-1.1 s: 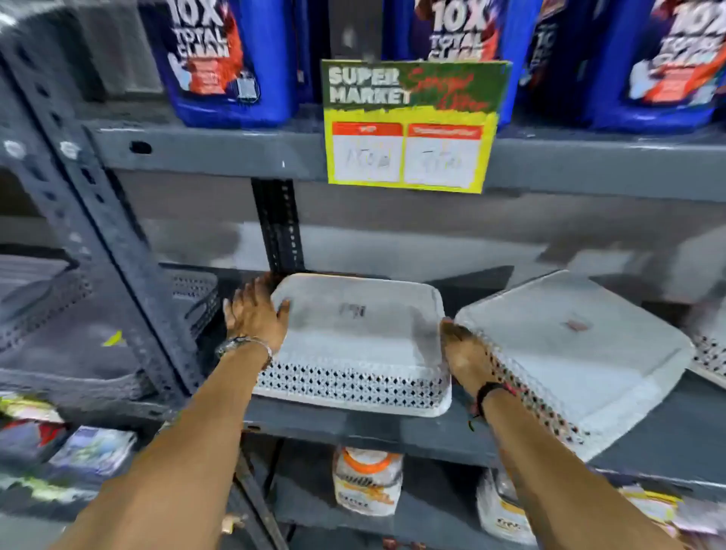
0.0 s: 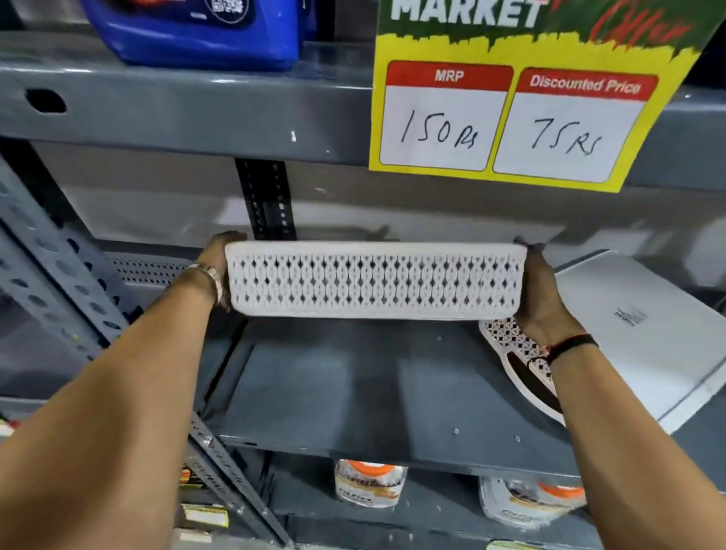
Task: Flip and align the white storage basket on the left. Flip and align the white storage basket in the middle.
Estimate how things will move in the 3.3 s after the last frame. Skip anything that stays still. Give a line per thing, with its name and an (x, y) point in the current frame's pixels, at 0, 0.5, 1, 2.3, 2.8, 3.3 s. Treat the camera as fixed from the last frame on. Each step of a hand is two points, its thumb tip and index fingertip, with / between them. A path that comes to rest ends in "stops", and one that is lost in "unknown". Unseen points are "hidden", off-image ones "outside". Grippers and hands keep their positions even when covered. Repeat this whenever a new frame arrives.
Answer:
white perforated storage basket: (374, 280) (355, 340) (354, 352) (362, 352) stops
white perforated storage basket: (630, 338) (630, 338) (630, 338) (671, 349) outside (702, 393)
left hand: (251, 241)/(265, 260) (246, 306)/(249, 331) (254, 307)/(248, 328) (527, 306)/(517, 341) (502, 273)/(517, 283) (497, 358)/(494, 363)
right hand: (506, 249)/(485, 258) (477, 358)/(478, 354) (474, 375)/(470, 369) (682, 266)/(661, 276) outside outside

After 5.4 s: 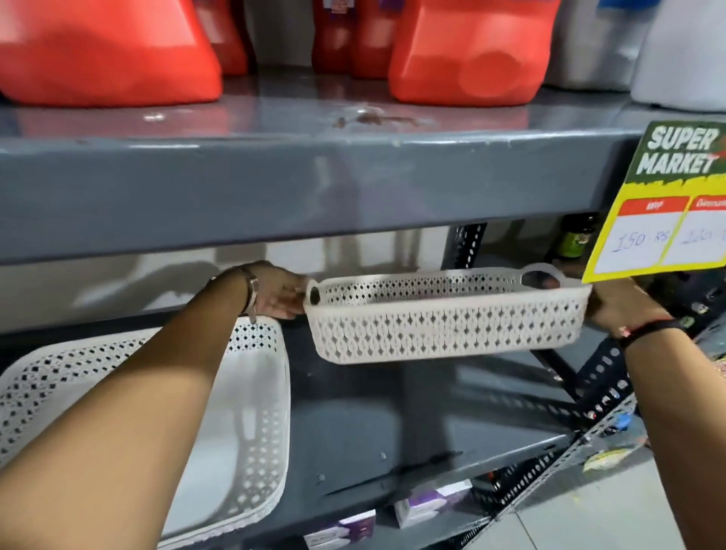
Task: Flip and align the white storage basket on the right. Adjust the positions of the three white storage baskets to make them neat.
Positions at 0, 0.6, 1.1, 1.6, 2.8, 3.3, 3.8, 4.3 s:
white perforated storage basket: (210, 437) (210, 437) (210, 437) (149, 437) (169, 391) (165, 429) (163, 434) (160, 434)
white perforated storage basket: (447, 315) (428, 374) (433, 362) stops
left hand: (310, 287)/(312, 297) (298, 380)/(293, 387) (125, 332)/(113, 341) outside outside/(9, 359) outside outside outside
right hand: (529, 274)/(532, 263) (536, 362)/(536, 354) (304, 342)/(337, 317) (281, 363)/(295, 331) (294, 340)/(291, 307) (297, 364)/(296, 330) stops

